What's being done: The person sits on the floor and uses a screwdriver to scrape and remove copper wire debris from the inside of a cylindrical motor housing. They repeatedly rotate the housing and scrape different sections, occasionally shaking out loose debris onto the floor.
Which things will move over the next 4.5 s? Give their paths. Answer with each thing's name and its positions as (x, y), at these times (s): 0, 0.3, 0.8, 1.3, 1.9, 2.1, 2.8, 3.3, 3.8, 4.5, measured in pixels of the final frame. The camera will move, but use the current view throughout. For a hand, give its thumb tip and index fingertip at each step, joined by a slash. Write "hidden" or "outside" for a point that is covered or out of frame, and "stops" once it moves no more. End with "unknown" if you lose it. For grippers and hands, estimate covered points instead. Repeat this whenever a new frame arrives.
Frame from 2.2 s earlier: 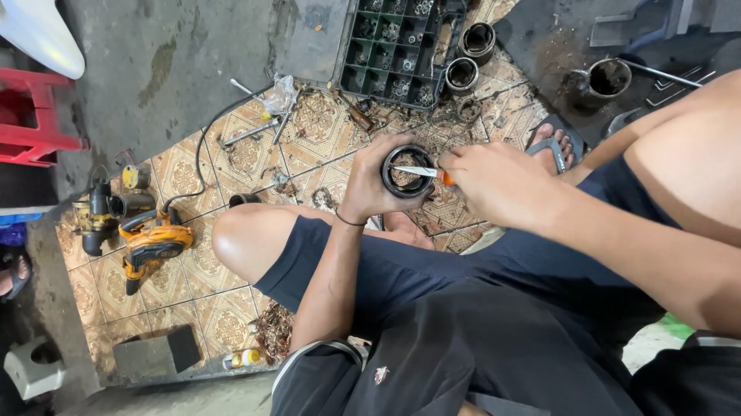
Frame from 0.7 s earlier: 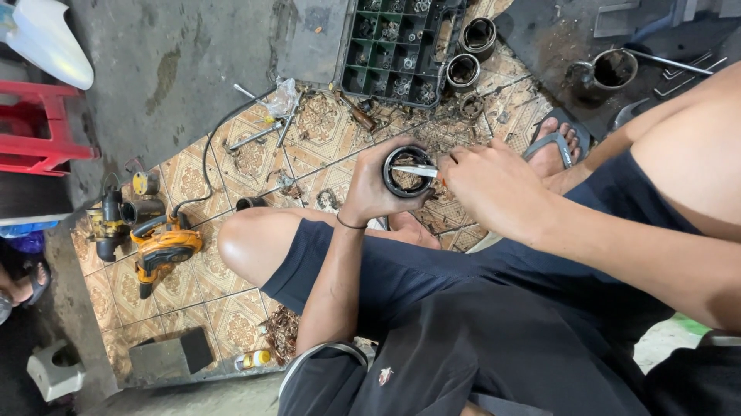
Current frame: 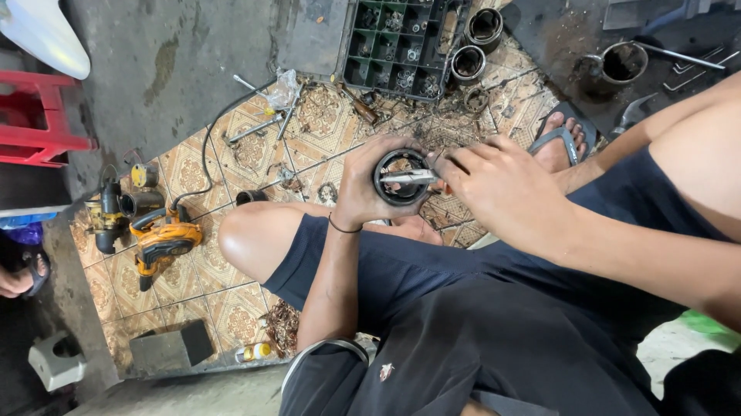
dark cylindrical motor housing: (402, 177) (408, 175) (409, 176) (407, 175) (413, 173) (410, 175) (417, 163) (425, 148) stops
orange-handled needle-nose pliers: (434, 178) (440, 177) (431, 177) (439, 181) (448, 183) (446, 184) (454, 177) (462, 163) (457, 160) (448, 166)
left hand: (430, 194)/(417, 149) (439, 196)/(421, 146) (433, 193)/(423, 147) (432, 193)/(419, 148) (432, 196)/(424, 148) (434, 196)/(428, 148) (441, 189)/(433, 139) (441, 174)/(430, 119) (444, 171)/(433, 120) (450, 174)/(439, 130)
right hand: (456, 199)/(442, 170) (463, 192)/(451, 174) (463, 192)/(453, 177) (462, 198)/(451, 173) (461, 203)/(459, 180) (459, 201)/(451, 180) (462, 196)/(455, 168) (473, 183)/(464, 158) (463, 180)/(462, 162) (459, 183)/(458, 167)

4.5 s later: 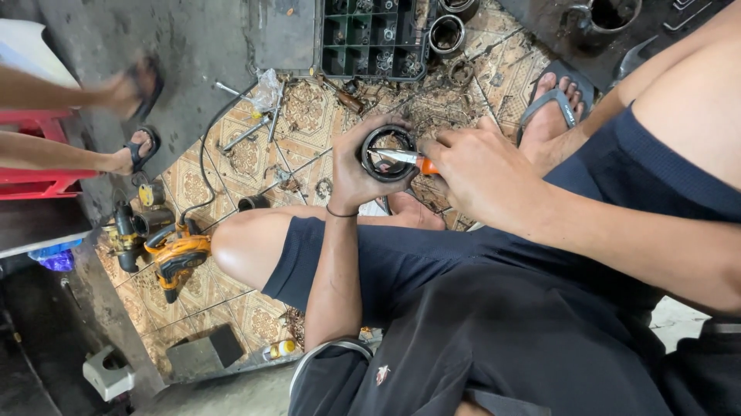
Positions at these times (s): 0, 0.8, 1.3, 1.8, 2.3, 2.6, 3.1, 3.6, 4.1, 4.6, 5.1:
dark cylindrical motor housing: (388, 154) (382, 154) (390, 157) (390, 157) (396, 148) (399, 139) (387, 142) (382, 148) (397, 145) (401, 140) (411, 144)
orange-handled needle-nose pliers: (421, 162) (431, 169) (432, 166) (432, 169) (445, 162) (453, 148) (457, 141) (463, 142) (464, 128) (464, 117) (477, 106)
left hand: (421, 172)/(403, 128) (415, 171)/(391, 127) (420, 173)/(405, 127) (417, 174)/(402, 128) (424, 169)/(400, 117) (426, 161)/(402, 108) (417, 169)/(399, 116) (413, 177)/(404, 123) (424, 168)/(408, 129) (436, 155)/(406, 120) (442, 170)/(414, 121)
right hand: (436, 178)/(433, 161) (451, 188)/(441, 173) (448, 178)/(447, 173) (445, 182)/(437, 175) (452, 181)/(441, 159) (458, 167)/(449, 148) (469, 158)/(454, 141) (474, 159)/(456, 142) (469, 143)/(451, 117) (474, 134)/(454, 103) (483, 127)/(468, 94)

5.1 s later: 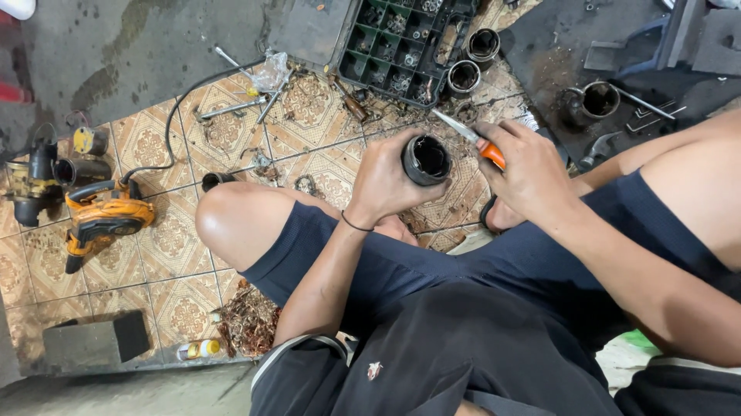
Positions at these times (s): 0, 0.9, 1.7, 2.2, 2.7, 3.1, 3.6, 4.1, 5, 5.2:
dark cylindrical motor housing: (426, 159) (405, 178) (394, 171) (398, 170) (362, 137) (325, 115) (338, 107) (319, 89) (366, 90) (362, 85)
orange-handled needle-nose pliers: (482, 144) (475, 154) (483, 157) (486, 158) (426, 89) (459, 97) (425, 112) (430, 109) (399, 127) (392, 123)
left hand: (448, 189)/(434, 140) (419, 200)/(429, 168) (417, 203)/(414, 170) (419, 199)/(411, 167) (368, 142)/(375, 118) (297, 102)/(335, 87) (292, 91)/(353, 92) (297, 76)/(327, 76) (364, 79)/(379, 80) (356, 66)/(372, 67)
right hand: (481, 163)/(477, 132) (472, 168)/(460, 134) (479, 159)/(471, 141) (495, 161)/(476, 141) (463, 78)/(443, 82) (474, 117)/(452, 88) (428, 133)/(418, 102) (425, 128)/(420, 103) (382, 121)/(385, 130) (378, 120)/(379, 131)

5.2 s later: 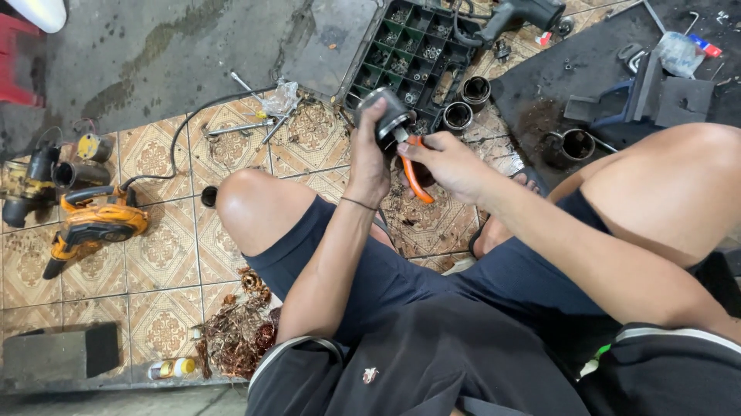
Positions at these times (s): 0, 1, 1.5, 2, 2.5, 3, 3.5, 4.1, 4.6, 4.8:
dark cylindrical motor housing: (387, 117) (342, 99) (337, 96) (357, 101) (325, 100) (322, 98) (351, 101) (313, 98) (369, 116) (365, 115)
orange-handled needle-nose pliers: (411, 151) (393, 178) (413, 163) (432, 142) (428, 170) (463, 155) (415, 161) (480, 175) (434, 160) (435, 160)
left hand: (385, 100)/(395, 103) (321, 74)/(342, 79) (324, 77)/(333, 72) (347, 86)/(363, 76) (296, 74)/(336, 80) (311, 82)/(320, 78) (357, 88)/(345, 76) (293, 93)/(309, 72) (342, 103)/(395, 99) (338, 102)/(388, 92)
right hand: (399, 148)/(399, 157) (385, 185)/(402, 200) (412, 173)/(422, 190) (430, 159)/(424, 138) (430, 184)/(416, 161) (474, 190)/(462, 175) (417, 172)/(426, 181) (492, 181)/(484, 185) (434, 180)/(421, 160) (433, 183)/(422, 162)

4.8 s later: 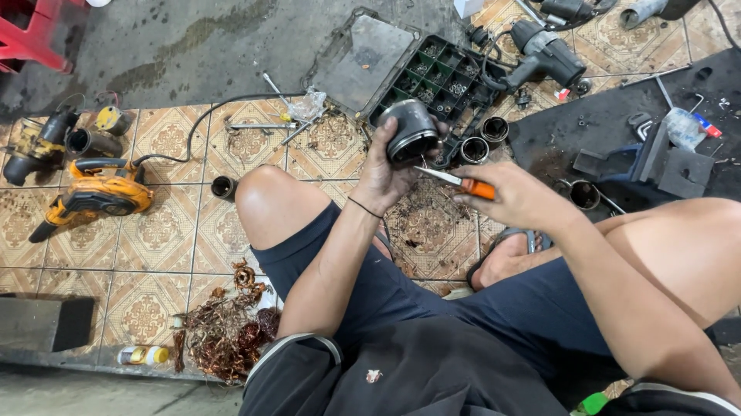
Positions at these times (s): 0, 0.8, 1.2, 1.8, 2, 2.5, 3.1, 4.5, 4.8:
orange-handled needle-nose pliers: (465, 184) (457, 198) (462, 185) (448, 192) (450, 193) (458, 184) (472, 181) (465, 187) (463, 187)
left hand: (389, 115)/(433, 114) (408, 112)/(416, 111) (415, 122)/(423, 117) (409, 104)/(423, 112) (417, 102)/(429, 113) (406, 109)/(413, 105) (397, 110)/(413, 115) (388, 113)/(425, 115) (389, 113)/(425, 115)
right hand: (461, 205)/(453, 184) (467, 220)/(454, 195) (463, 205)/(458, 182) (449, 216)/(449, 193) (446, 216)/(447, 192) (455, 201)/(451, 175) (477, 197)/(469, 173) (462, 190)/(470, 197) (458, 190)/(467, 202)

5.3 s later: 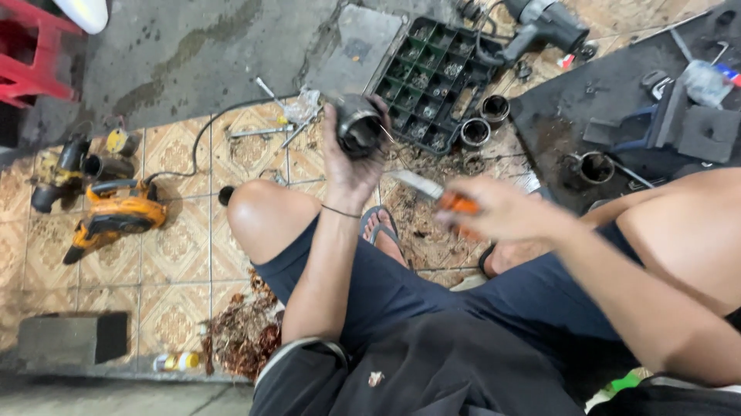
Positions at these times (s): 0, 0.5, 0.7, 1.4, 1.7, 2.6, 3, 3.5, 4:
dark cylindrical motor housing: (358, 126) (378, 124) (385, 126) (385, 129) (391, 130) (411, 125) (409, 129) (399, 136) (408, 151)
orange-handled needle-nose pliers: (446, 200) (452, 155) (449, 153) (442, 162) (442, 171) (446, 167) (443, 164) (453, 178) (441, 180)
left hand: (326, 106)/(365, 101) (372, 110)/(374, 114) (381, 109)/(380, 114) (397, 112)/(388, 116) (410, 117)/(396, 119) (430, 115)/(412, 96) (414, 113)/(406, 100) (395, 122)/(416, 102) (416, 140)/(420, 117)
right hand: (449, 224)/(442, 220) (457, 173)/(445, 143) (457, 172)/(443, 143) (452, 177)/(441, 157) (445, 190)/(446, 177) (453, 182)/(470, 190) (465, 175)/(457, 174) (463, 188)/(464, 191) (464, 181)/(461, 185)

